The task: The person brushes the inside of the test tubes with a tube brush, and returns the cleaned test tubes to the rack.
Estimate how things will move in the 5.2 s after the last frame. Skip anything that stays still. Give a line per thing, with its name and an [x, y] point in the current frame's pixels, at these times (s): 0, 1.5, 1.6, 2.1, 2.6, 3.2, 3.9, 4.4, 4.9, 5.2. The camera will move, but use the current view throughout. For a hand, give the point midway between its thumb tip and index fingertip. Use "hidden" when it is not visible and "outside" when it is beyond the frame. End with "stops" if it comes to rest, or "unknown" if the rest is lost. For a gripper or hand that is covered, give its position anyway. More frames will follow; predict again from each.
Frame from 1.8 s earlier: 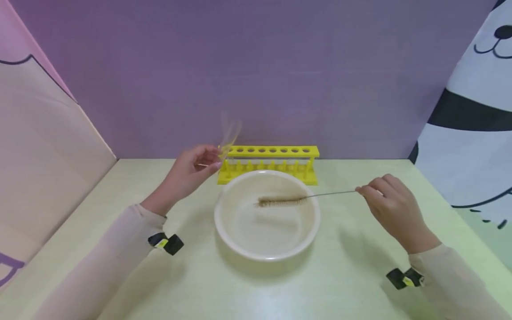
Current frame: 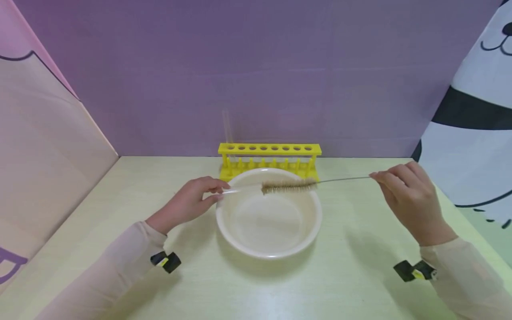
wire tube brush with tan bristles: [318, 182] [312, 184] [311, 185] [309, 186] [304, 188] [301, 190] [296, 193] [292, 193] [287, 194] [286, 194]
left hand: [227, 192] [233, 193] [233, 194] [234, 195] [235, 196] [236, 197] [239, 198] stops
right hand: [377, 176] [370, 178] [368, 177] [367, 179] [362, 183] [358, 188] [350, 195] [344, 196] [340, 200] [338, 200]

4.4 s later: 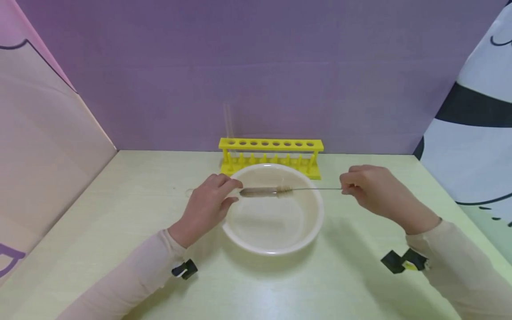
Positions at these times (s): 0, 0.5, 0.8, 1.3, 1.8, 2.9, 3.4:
wire tube brush with tan bristles: [293, 189] [288, 191] [287, 191] [284, 190] [282, 191] [275, 192] [269, 189]
left hand: [241, 195] [242, 195] [242, 196] [243, 195] [245, 195] [252, 192] [256, 189]
right hand: [346, 193] [342, 198] [340, 198] [337, 198] [335, 200] [327, 197] [321, 192]

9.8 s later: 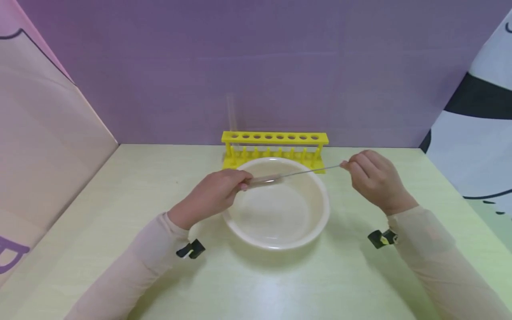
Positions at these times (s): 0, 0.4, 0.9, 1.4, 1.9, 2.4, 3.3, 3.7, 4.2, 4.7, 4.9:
clear glass test tube: [240, 185] [240, 185] [237, 185] [234, 187] [230, 186] [227, 186] [223, 187] stops
wire tube brush with tan bristles: [290, 174] [294, 174] [297, 175] [299, 176] [302, 177] [305, 177] [311, 178] [313, 178] [319, 178] [326, 177] [329, 177]
left hand: [251, 185] [248, 185] [244, 186] [239, 187] [232, 187] [229, 187] [224, 188] [223, 188] [224, 189] [220, 187] [217, 187]
right hand: [350, 166] [354, 167] [357, 168] [362, 169] [366, 172] [372, 170] [377, 172] [381, 172] [388, 172] [397, 172] [400, 173]

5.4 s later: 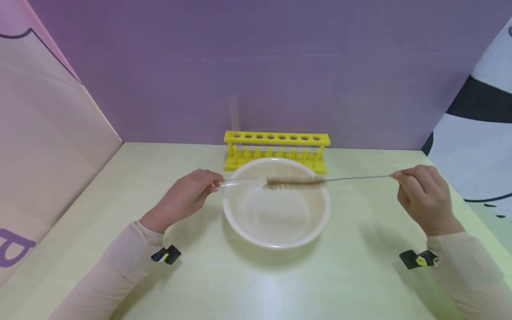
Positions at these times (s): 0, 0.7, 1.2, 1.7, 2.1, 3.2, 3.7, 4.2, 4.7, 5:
clear glass test tube: [224, 184] [227, 184] [228, 185] [230, 182] [230, 183] [229, 183] [230, 184] [232, 186] stops
wire tube brush with tan bristles: [330, 180] [331, 180] [329, 180] [329, 177] [327, 177] [314, 180] [309, 180] [306, 179] [304, 182] [301, 181]
left hand: [220, 186] [224, 186] [226, 186] [229, 183] [230, 184] [234, 185] [237, 186] [239, 186] [243, 188] [243, 188]
right hand: [401, 175] [402, 177] [399, 176] [399, 173] [396, 172] [378, 180] [371, 182] [368, 185] [365, 187] [362, 183]

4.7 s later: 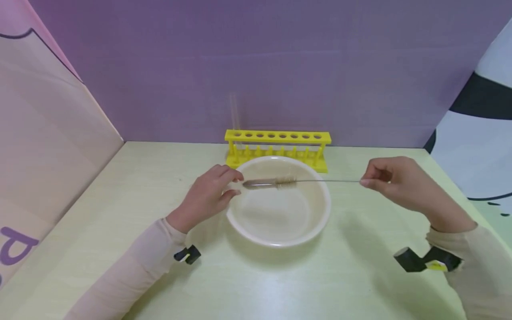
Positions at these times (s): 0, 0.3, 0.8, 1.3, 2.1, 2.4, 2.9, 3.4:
clear glass test tube: [234, 186] [234, 186] [237, 187] [240, 187] stops
wire tube brush with tan bristles: [303, 180] [300, 179] [298, 178] [298, 175] [297, 173] [292, 174] [284, 176] [278, 178]
left hand: [242, 186] [243, 187] [246, 187] [250, 188] [259, 184] [261, 183] [265, 182] [269, 183]
right hand: [364, 185] [361, 181] [360, 174] [361, 166] [356, 163] [351, 162] [342, 163] [336, 165]

